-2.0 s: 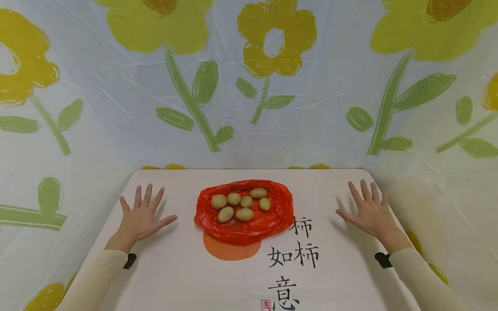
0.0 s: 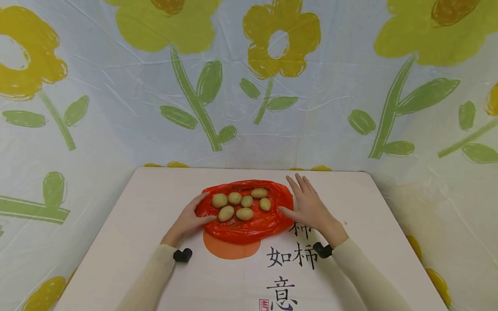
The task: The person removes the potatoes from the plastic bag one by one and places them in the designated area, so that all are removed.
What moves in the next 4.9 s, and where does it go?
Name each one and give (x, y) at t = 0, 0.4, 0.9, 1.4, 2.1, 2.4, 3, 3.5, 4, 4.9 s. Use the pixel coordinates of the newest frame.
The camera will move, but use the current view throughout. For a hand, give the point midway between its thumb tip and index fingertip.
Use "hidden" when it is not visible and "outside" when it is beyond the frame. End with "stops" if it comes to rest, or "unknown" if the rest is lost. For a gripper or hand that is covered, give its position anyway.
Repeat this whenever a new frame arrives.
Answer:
small yellow potato: (244, 214) (244, 214) (244, 214) (244, 214) (242, 217) (241, 219) (243, 219) (257, 217) (274, 203) (309, 198)
right hand: (285, 193) (269, 195) (255, 208) (252, 213) (244, 219) (240, 222) (244, 221) (257, 219) (277, 204) (312, 199)

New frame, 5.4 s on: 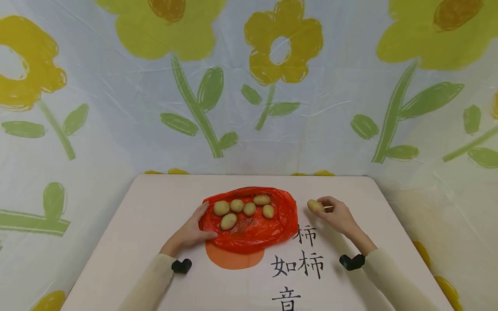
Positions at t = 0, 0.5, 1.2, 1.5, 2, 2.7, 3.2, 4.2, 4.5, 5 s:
right hand: (317, 207) (316, 206) (315, 206) (315, 205) (315, 204) (316, 203) (317, 198) (294, 186) (282, 184) (263, 185)

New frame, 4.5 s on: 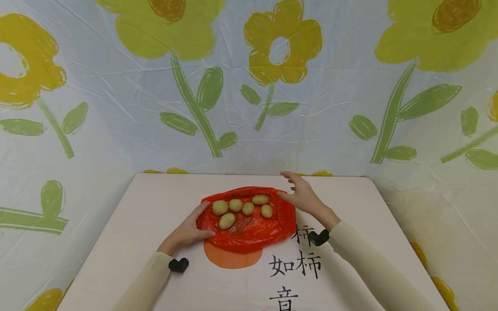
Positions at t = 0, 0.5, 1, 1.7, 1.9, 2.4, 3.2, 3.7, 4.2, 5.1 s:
right hand: (281, 184) (262, 185) (249, 185) (238, 195) (238, 195) (237, 197) (236, 197) (233, 201) (233, 203) (233, 206)

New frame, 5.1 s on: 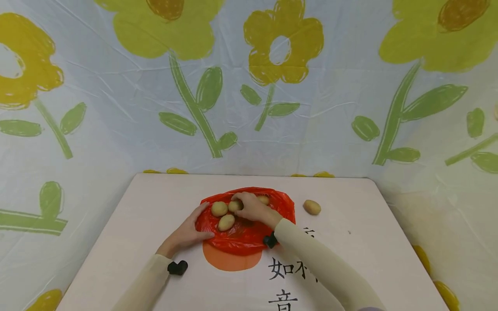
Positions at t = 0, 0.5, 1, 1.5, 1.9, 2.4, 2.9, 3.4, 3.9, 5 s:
small yellow potato: (234, 206) (235, 206) (236, 200) (240, 198) (244, 198) (255, 199) (269, 199) (297, 191) (319, 192) (332, 204)
right hand: (233, 207) (234, 207) (236, 201) (239, 199) (244, 199) (256, 200) (270, 199) (299, 191) (321, 192) (335, 204)

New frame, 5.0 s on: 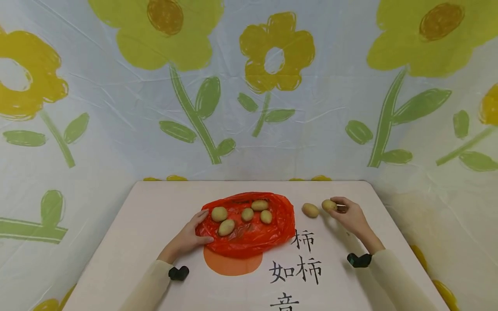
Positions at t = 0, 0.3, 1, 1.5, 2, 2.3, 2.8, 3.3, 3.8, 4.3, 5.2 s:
right hand: (332, 206) (331, 209) (328, 209) (326, 209) (326, 209) (328, 208) (329, 201) (323, 194) (306, 190) (286, 186) (259, 190)

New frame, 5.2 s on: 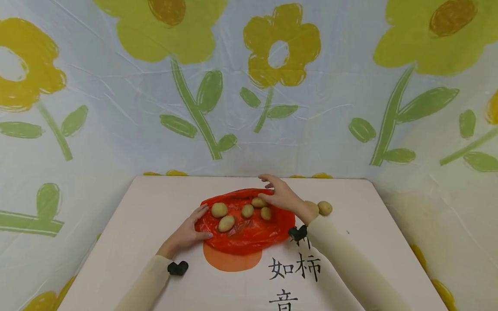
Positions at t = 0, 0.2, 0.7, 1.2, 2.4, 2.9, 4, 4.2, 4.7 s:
right hand: (259, 187) (255, 191) (247, 201) (242, 205) (240, 210) (240, 214) (241, 217) (243, 215) (248, 210)

